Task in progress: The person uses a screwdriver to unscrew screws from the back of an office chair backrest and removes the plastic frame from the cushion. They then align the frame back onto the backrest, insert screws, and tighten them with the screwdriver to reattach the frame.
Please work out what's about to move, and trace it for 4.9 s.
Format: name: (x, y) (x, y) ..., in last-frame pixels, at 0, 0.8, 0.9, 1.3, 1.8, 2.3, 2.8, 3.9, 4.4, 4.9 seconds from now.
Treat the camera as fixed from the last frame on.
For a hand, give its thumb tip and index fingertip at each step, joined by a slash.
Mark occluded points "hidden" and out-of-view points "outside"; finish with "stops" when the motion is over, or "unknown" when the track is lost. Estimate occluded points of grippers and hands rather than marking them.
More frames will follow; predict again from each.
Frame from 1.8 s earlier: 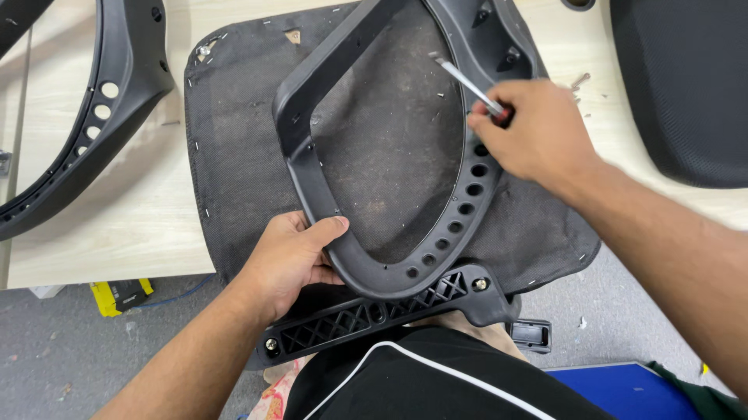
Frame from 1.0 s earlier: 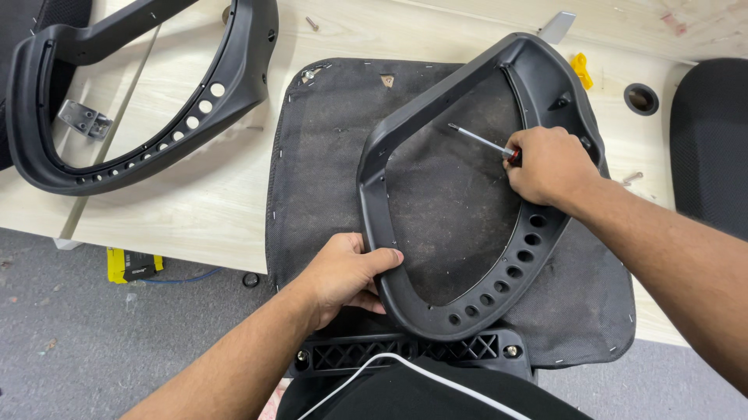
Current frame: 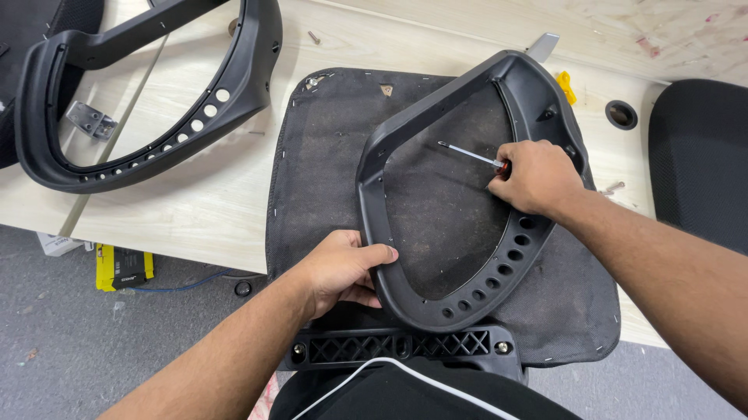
black plastic loop frame with holes: (524, 232) (514, 254) (513, 253) (517, 229) (523, 215) stops
red and black screwdriver: (501, 167) (491, 187) (486, 189) (465, 198) (409, 224) (395, 224) (396, 222) (398, 222) (401, 226) (404, 228)
left hand: (393, 250)/(389, 258) (388, 239)/(388, 250) (387, 239)/(387, 249) (386, 244)/(386, 248) (375, 244)/(386, 246) stops
right hand: (499, 183)/(503, 175) (472, 206)/(478, 198) (469, 209)/(474, 203) (443, 215)/(448, 210) (394, 246)/(396, 244) (382, 244)/(385, 246) stops

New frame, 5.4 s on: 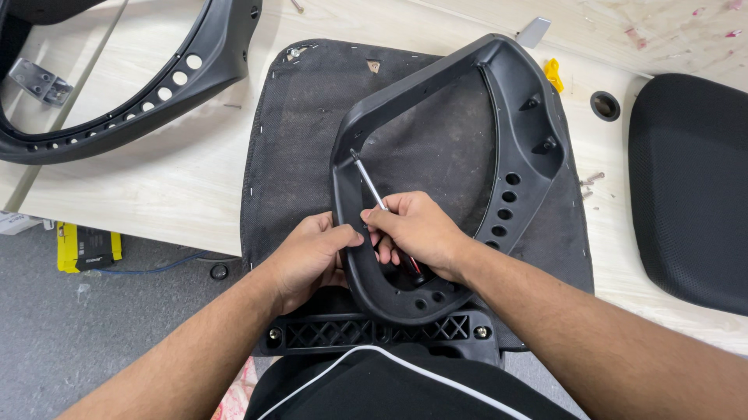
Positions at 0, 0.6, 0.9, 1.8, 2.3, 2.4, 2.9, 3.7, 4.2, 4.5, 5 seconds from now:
black plastic loop frame with holes: (507, 205) (507, 206) (507, 206) (507, 205) (501, 213) (503, 208) (503, 219) stops
red and black screwdriver: (385, 212) (385, 213) (386, 216) (390, 217) (433, 186) (443, 210) (438, 216) (437, 217) (426, 215) (413, 203) (405, 200)
right hand: (365, 212)/(370, 231) (368, 221)/(369, 233) (361, 223)/(370, 233) (381, 223)/(372, 220) (435, 204)/(421, 190) (442, 242)/(429, 211) (470, 245)/(457, 213) (471, 224)/(474, 206) (436, 200)/(449, 177) (435, 216)/(428, 170) (416, 208)/(426, 175)

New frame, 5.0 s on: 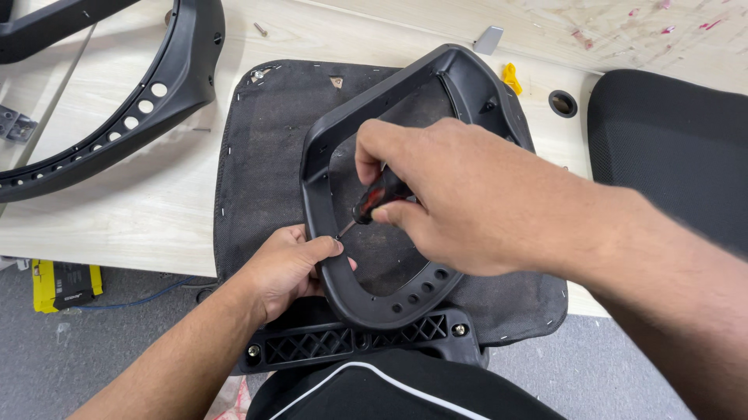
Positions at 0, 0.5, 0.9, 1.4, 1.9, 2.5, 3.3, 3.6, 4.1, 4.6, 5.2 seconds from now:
black plastic loop frame with holes: (470, 222) (471, 219) (473, 224) (472, 224) (469, 229) (465, 233) (448, 241) (443, 240) (444, 242) (448, 247) (453, 232)
red and black screwdriver: (368, 207) (369, 201) (370, 198) (364, 197) (367, 201) (369, 196) (350, 207) (361, 197) (357, 204) (366, 217) (378, 216)
left hand: (339, 241)/(339, 242) (341, 240)/(340, 240) (341, 241)/(342, 236) (341, 239)/(342, 237) (341, 237)/(342, 235) (339, 237)/(342, 234) (335, 229)/(338, 227) (334, 227)/(335, 227) (334, 226)/(336, 229) (333, 235)/(336, 234) (333, 234)/(335, 231)
right hand: (379, 213)/(387, 181) (363, 197)/(398, 164) (370, 204)/(390, 161) (350, 193)/(389, 164) (361, 189)/(408, 157) (364, 188)/(406, 153) (346, 200)/(422, 191) (380, 196)/(390, 180) (404, 205)/(393, 196) (422, 230)/(415, 228) (389, 230)/(420, 221)

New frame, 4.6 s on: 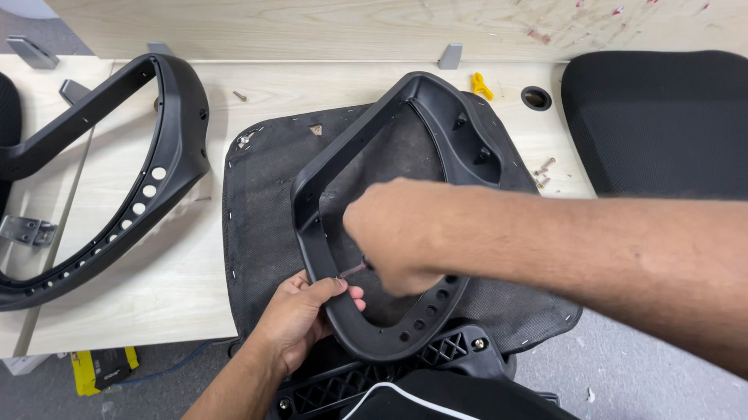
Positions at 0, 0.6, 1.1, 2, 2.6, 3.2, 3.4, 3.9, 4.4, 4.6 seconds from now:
black plastic loop frame with holes: (455, 268) (456, 253) (465, 240) (462, 245) (462, 213) (444, 226) (439, 229) (427, 224) (425, 233) (408, 255)
red and black screwdriver: (365, 265) (377, 259) (365, 267) (385, 261) (596, 249) (557, 204) (545, 206) (537, 203) (544, 209) (558, 219)
small silver screw: (340, 276) (342, 276) (345, 282) (346, 276) hidden hidden hidden (299, 277) (296, 279) (268, 280)
left hand: (342, 280)/(345, 277) (342, 279)/(344, 275) (354, 289)/(351, 281) (344, 275)/(347, 277) (334, 270)/(338, 277) (313, 280)/(316, 281) (309, 279)/(313, 280) (306, 302)/(285, 302) (326, 323)/(312, 307) (293, 325)/(275, 307)
right hand: (419, 267)/(413, 265) (390, 270)/(418, 255) (404, 260)/(411, 251) (389, 267)/(431, 256) (565, 254)/(576, 265) (541, 209)/(554, 223) (530, 212)/(544, 227) (523, 210)/(532, 215) (529, 215)/(531, 219) (536, 226)/(539, 227)

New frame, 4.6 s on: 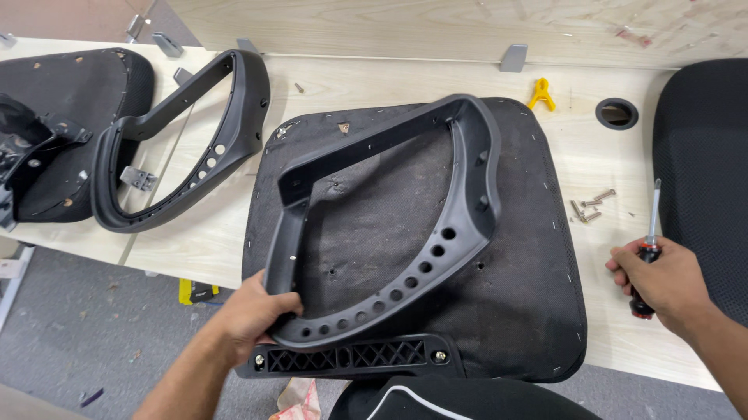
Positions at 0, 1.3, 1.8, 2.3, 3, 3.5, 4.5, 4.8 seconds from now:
black plastic loop frame with holes: (431, 259) (431, 304) (392, 302) (403, 296) (371, 288) (369, 284) (403, 291) (408, 294)
red and black screwdriver: (650, 249) (508, 242) (405, 256) (434, 258) (366, 250) (353, 238) (349, 233) (375, 241)
small silver screw: (292, 258) (315, 227) (318, 217) (309, 198) (314, 196) (312, 189) (315, 180) (315, 189)
left hand: (303, 302)/(296, 283) (295, 279)/(302, 286) (304, 282)/(314, 271) (277, 262)/(290, 251) (310, 270)/(304, 243) (342, 274)/(339, 257) (351, 287)/(341, 265) (352, 294)/(346, 262)
right hand: (616, 252)/(621, 255) (476, 258)/(475, 251) (384, 282)/(387, 283) (413, 283)/(417, 285) (358, 270)/(358, 270) (346, 261)/(348, 257) (355, 270)/(359, 254) (354, 277)/(369, 263)

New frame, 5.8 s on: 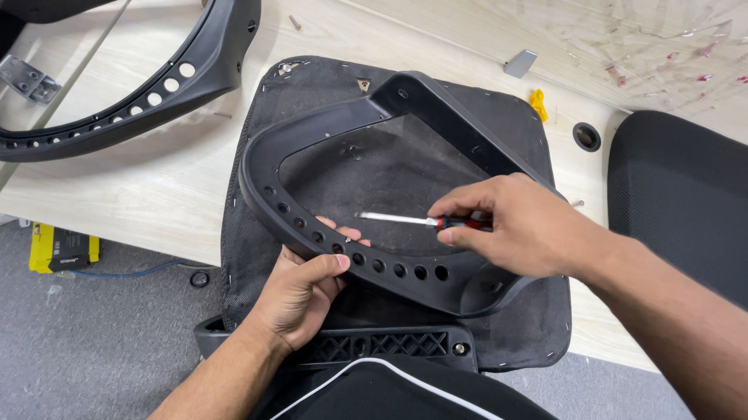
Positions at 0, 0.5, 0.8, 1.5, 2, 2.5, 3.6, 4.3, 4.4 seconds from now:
red and black screwdriver: (439, 223) (432, 231) (432, 230) (424, 232) (416, 223) (406, 215) (415, 209) (421, 212) (422, 211)
right hand: (440, 241)/(436, 219) (470, 252)/(450, 228) (466, 249)/(444, 224) (454, 246)/(436, 220) (423, 234)/(444, 228) (403, 214)/(440, 205) (439, 210)/(458, 194) (448, 212)/(460, 190) (451, 209)/(461, 190)

